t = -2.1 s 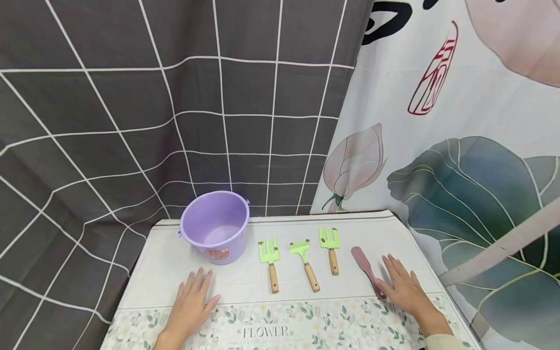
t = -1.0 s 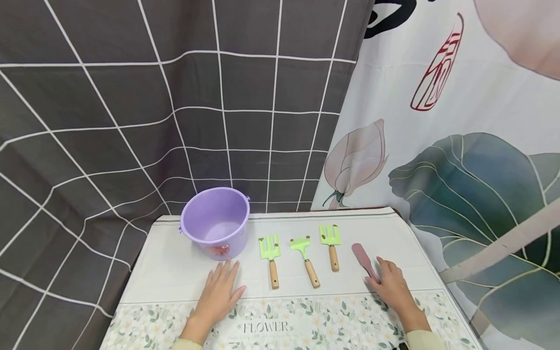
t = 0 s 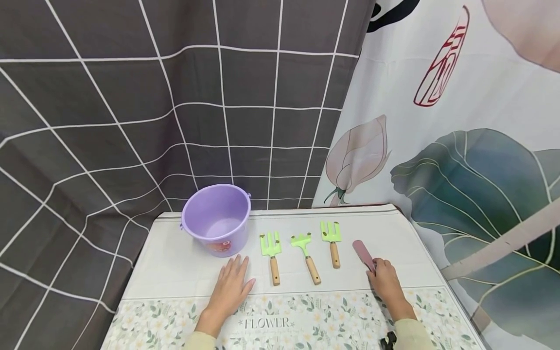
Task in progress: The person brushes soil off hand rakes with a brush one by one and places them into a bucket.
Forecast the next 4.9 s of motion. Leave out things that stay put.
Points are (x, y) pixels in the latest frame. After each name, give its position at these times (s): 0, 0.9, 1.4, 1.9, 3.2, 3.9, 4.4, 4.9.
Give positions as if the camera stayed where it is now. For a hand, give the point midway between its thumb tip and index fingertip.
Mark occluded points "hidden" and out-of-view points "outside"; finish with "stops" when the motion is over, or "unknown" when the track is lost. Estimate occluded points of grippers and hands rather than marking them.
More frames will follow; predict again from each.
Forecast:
pink brush: (367, 258) (364, 257) (361, 255) (357, 254) (355, 260) (352, 262) (349, 266) (347, 266)
left hand: (252, 270) (257, 270) (262, 267) (266, 264) (278, 272) (272, 269) (274, 271) (272, 265)
right hand: (377, 268) (378, 267) (375, 264) (372, 264) (369, 270) (366, 271) (363, 275) (361, 273)

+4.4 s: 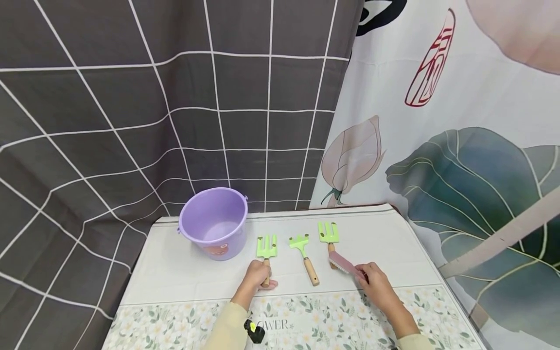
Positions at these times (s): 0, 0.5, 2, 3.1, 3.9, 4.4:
pink brush: (347, 266) (345, 266) (330, 241) (311, 234) (304, 233) (304, 231)
green hand rake with wooden handle: (267, 257) (266, 256) (282, 239) stops
left hand: (272, 273) (270, 267) (287, 247) (291, 246) stops
right hand: (361, 275) (359, 273) (343, 248) (325, 239) (318, 236) (317, 234)

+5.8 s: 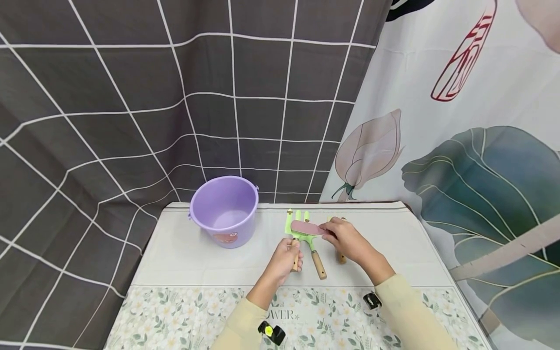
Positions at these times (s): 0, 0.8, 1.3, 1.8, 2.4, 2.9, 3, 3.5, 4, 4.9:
pink brush: (312, 229) (317, 217) (318, 217) (314, 231) (318, 218) (319, 230) (321, 231) (322, 221) (319, 228) (322, 217)
right hand: (325, 233) (328, 221) (329, 224) (327, 234) (331, 224) (332, 233) (334, 234) (336, 225) (333, 230) (335, 223)

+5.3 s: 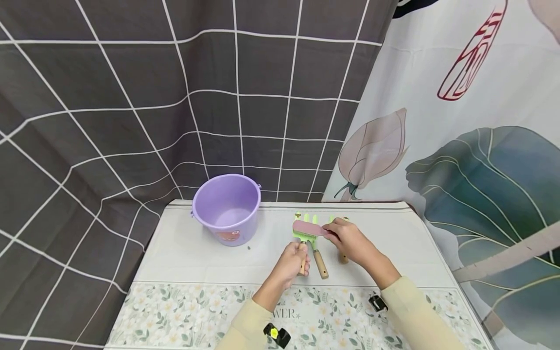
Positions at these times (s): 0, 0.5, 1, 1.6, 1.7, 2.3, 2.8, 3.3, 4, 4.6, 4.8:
pink brush: (313, 229) (310, 231) (310, 223) (311, 217) (312, 215) (305, 233) (308, 226) (309, 220) (310, 222) (309, 218) (310, 213)
right hand: (327, 233) (323, 235) (322, 225) (324, 220) (324, 219) (318, 235) (321, 229) (321, 222) (323, 225) (321, 221) (321, 217)

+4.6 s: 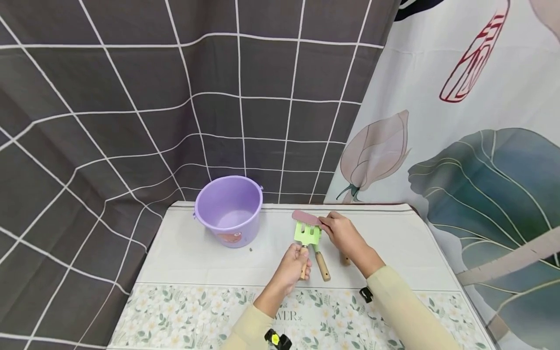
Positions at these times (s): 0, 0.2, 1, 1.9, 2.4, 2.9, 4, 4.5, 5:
pink brush: (311, 220) (312, 214) (307, 226) (316, 214) (306, 229) (308, 220) (316, 222) (317, 214) (325, 217)
right hand: (323, 223) (323, 218) (319, 229) (327, 218) (318, 231) (320, 222) (328, 226) (330, 218) (340, 223)

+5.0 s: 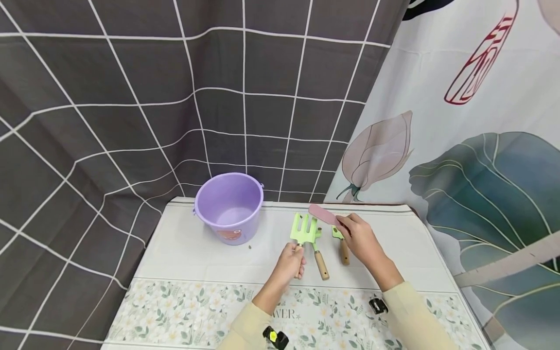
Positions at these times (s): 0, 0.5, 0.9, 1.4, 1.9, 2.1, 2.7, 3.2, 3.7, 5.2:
pink brush: (326, 217) (335, 221) (338, 223) (335, 223) (327, 228) (318, 240) (319, 236) (321, 225) (325, 221) (328, 223)
right hand: (341, 222) (351, 230) (353, 232) (351, 230) (342, 234) (333, 244) (332, 240) (333, 229) (338, 227) (340, 230)

